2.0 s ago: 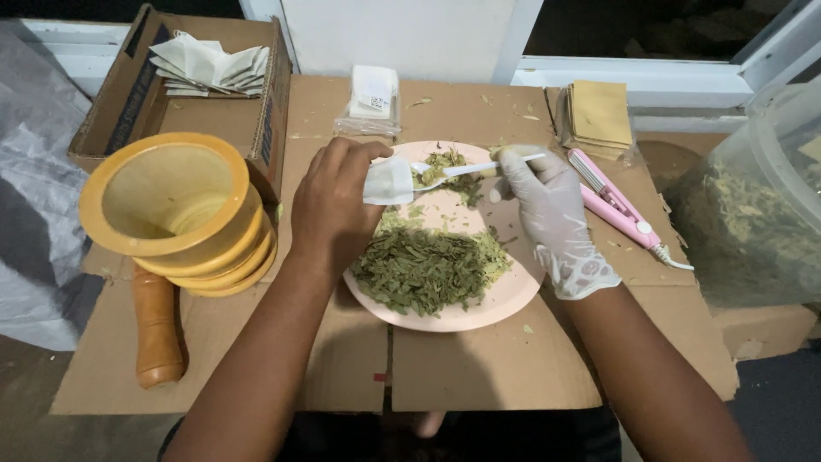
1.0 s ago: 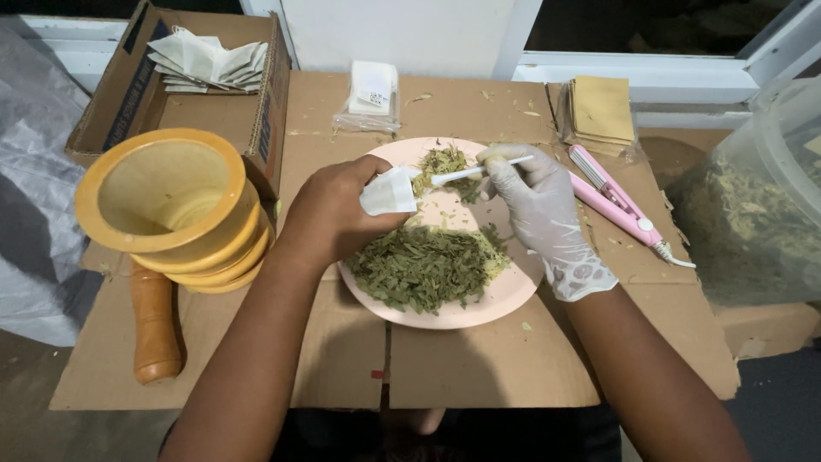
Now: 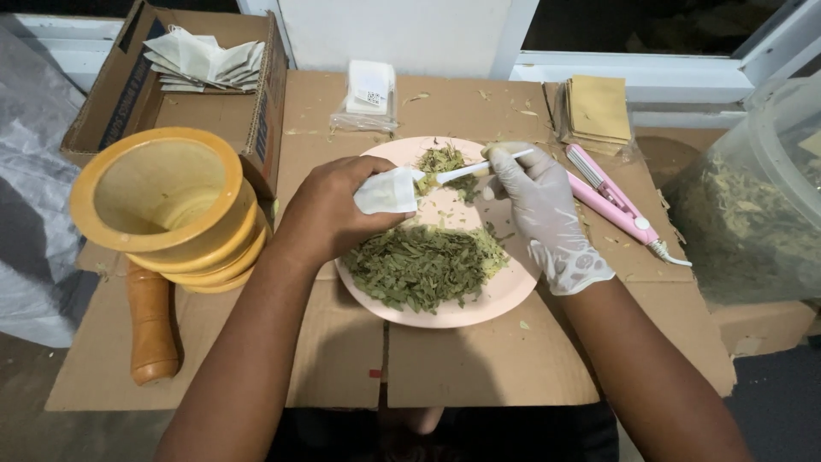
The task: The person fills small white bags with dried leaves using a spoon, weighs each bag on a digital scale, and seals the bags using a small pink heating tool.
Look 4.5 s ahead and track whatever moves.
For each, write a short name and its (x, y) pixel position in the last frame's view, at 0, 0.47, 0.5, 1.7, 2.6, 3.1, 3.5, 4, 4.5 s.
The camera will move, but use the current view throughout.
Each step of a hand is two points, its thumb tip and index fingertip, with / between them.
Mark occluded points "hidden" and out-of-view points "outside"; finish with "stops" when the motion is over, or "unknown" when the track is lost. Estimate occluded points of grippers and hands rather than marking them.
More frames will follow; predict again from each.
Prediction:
white plastic spoon: (467, 171) (466, 168) (467, 168) (470, 166) (486, 154) (507, 165) (517, 154) (476, 174) (481, 172)
left hand: (396, 218)/(385, 177) (395, 216)/(387, 170) (395, 215)/(387, 169) (402, 209)/(393, 164) (405, 206)/(393, 151) (398, 206)/(389, 148) (392, 214)/(394, 163) (391, 221)/(401, 171) (396, 225)/(408, 173)
right hand: (498, 154)/(494, 152) (495, 151)/(492, 149) (497, 150)/(494, 148) (495, 147)/(494, 147) (525, 133)/(519, 137) (534, 133)/(535, 126) (561, 123)/(555, 119) (498, 154)/(497, 143) (506, 148)/(505, 141)

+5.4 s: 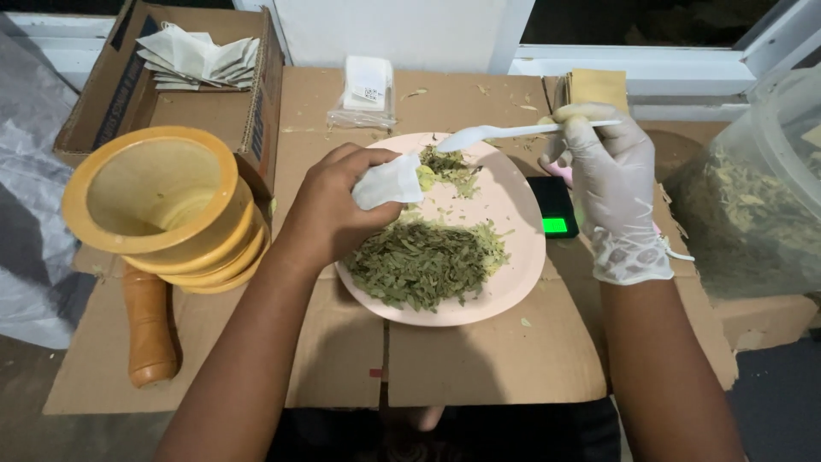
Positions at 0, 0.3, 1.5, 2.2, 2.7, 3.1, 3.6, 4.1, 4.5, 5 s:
small white tea bag: (389, 182) (391, 184) (394, 187) (390, 185) (388, 185) (387, 184) (389, 180) (368, 152) (427, 189) (447, 193)
white plastic spoon: (523, 131) (495, 148) (493, 157) (493, 156) (488, 154) (482, 164) (491, 166) (431, 206) hidden hidden
left hand: (396, 208)/(396, 159) (397, 210)/(396, 160) (375, 208)/(384, 172) (373, 204)/(381, 171) (373, 204)/(382, 171) (373, 201)/(383, 172) (379, 201)/(381, 168) (400, 171)/(385, 151) (462, 227)/(435, 182) (426, 185)/(434, 183)
right hand: (569, 115)/(562, 112) (536, 134)/(533, 128) (528, 139)/(526, 132) (528, 140)/(527, 133) (522, 141)/(521, 134) (510, 150)/(512, 140) (521, 144)/(523, 139) (448, 207)/(450, 191) (446, 200)/(446, 170) (455, 192)/(473, 145)

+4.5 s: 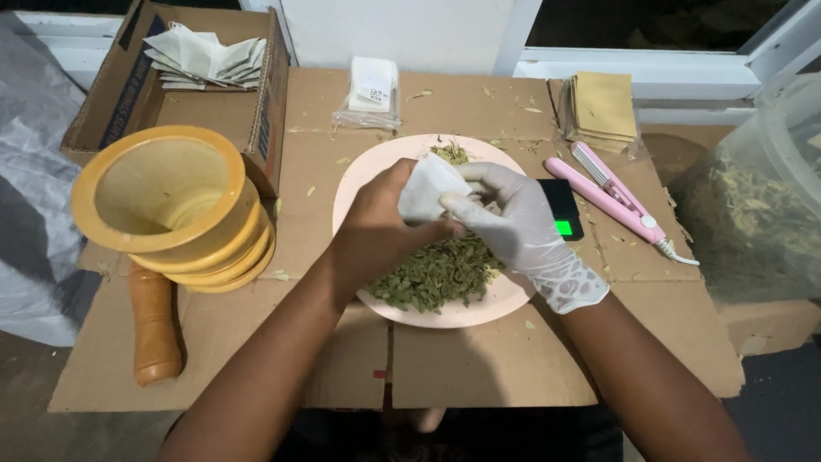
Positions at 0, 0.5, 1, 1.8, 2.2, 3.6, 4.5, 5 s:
small white tea bag: (430, 189) (450, 193) (456, 209) (441, 192) (432, 169) (580, 190) (588, 189) (588, 189)
left hand: (465, 227)/(439, 182) (429, 185)/(437, 183) (435, 189)/(448, 188) (428, 181)/(427, 176) (416, 175)/(392, 150) (575, 216)/(565, 191) (569, 203)/(559, 180) (565, 206)/(556, 185)
right hand: (449, 200)/(449, 170) (459, 192)/(476, 145) (468, 178)/(495, 119) (449, 197)/(469, 136) (455, 191)/(469, 179) (586, 205)/(576, 191) (589, 156)/(597, 145) (586, 165)/(590, 153)

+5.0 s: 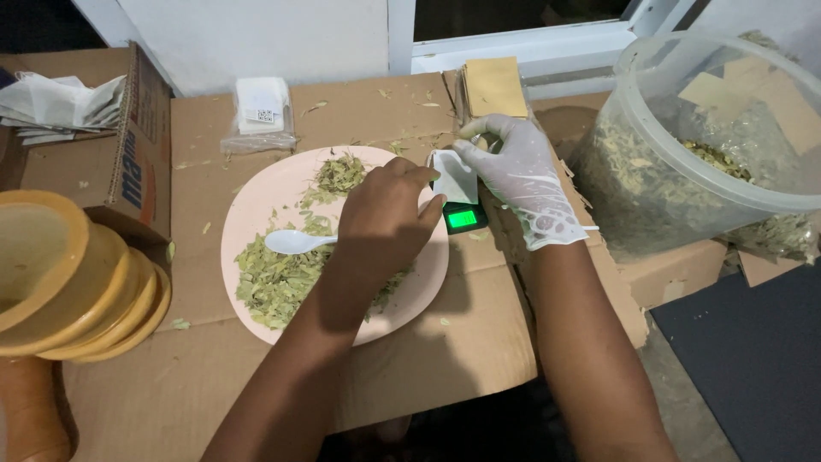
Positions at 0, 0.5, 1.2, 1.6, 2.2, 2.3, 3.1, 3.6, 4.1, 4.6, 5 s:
small white tea bag: (454, 177) (454, 177) (454, 177) (457, 178) (453, 170) (441, 157) (281, 190) (232, 203) (225, 208) (223, 212) (237, 212)
white plastic spoon: (323, 240) (323, 240) (323, 240) (323, 240) (323, 240) (323, 240) (323, 240) (322, 228) (347, 159) (337, 172) (326, 187)
left hand: (436, 197)/(431, 177) (438, 199)/(432, 177) (438, 200)/(431, 176) (439, 201)/(431, 177) (442, 195)/(429, 167) (443, 183)/(417, 150) (289, 206)/(281, 198) (268, 211)/(258, 202) (262, 211)/(246, 203) (259, 215)/(253, 205) (257, 203)/(270, 183)
right hand: (459, 151)/(462, 139) (457, 152)/(461, 140) (457, 155)/(463, 140) (451, 162)/(461, 146) (460, 162)/(462, 162) (447, 156)/(449, 142) (341, 219)/(333, 160) (354, 231)/(351, 216) (389, 164)/(398, 115) (370, 171)/(384, 121) (347, 192)/(362, 122)

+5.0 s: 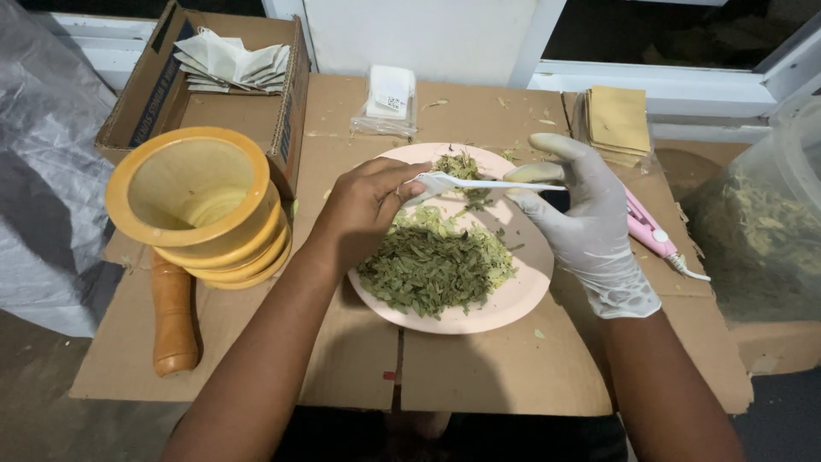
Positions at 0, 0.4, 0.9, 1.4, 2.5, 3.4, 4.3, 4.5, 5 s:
small white tea bag: (421, 189) (443, 195) (436, 186) (428, 179) (410, 168) stops
white plastic spoon: (488, 184) (486, 184) (480, 166) (477, 169) (520, 185) (473, 201) (490, 189) (485, 192) (475, 198)
left hand: (419, 185)/(431, 170) (433, 189)/(445, 178) (439, 198)/(424, 143) (426, 201)/(423, 151) (418, 189)/(398, 140) (418, 191)/(400, 143) stops
right hand: (505, 192)/(539, 131) (487, 189)/(488, 174) (491, 164)/(486, 151) (486, 171)/(482, 156) (537, 164)/(537, 160) (484, 185)/(484, 184) (501, 169)/(502, 168) (498, 170)/(499, 170) (487, 182)/(485, 181)

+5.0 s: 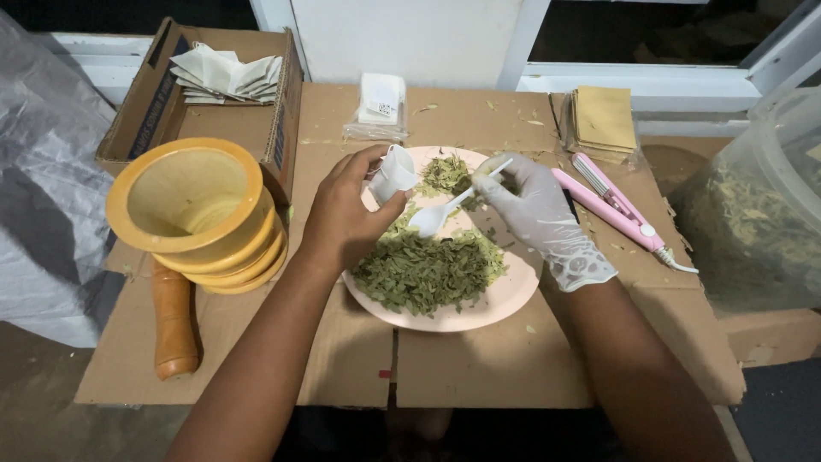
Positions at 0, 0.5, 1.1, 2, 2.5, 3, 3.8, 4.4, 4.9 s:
small white tea bag: (394, 175) (390, 176) (390, 180) (411, 193) (416, 196) (412, 193) (388, 173) (409, 192) (422, 188)
white plastic spoon: (460, 199) (462, 193) (496, 151) (464, 175) (465, 183) (493, 166) (462, 197) (486, 167) (479, 170)
left hand: (401, 196)/(386, 151) (398, 196)/(383, 147) (401, 202)/(387, 151) (421, 215)/(416, 161) (423, 220)/(422, 167) (417, 212)/(412, 166) (393, 176)/(380, 155) (418, 211)/(412, 158) (432, 221)/(419, 147)
right hand: (472, 183)/(470, 182) (476, 176)/(474, 178) (527, 132)/(528, 135) (478, 169)/(480, 154) (472, 179)/(472, 163) (519, 155)/(521, 132) (479, 174)/(474, 166) (512, 152)/(517, 134) (495, 159)/(495, 139)

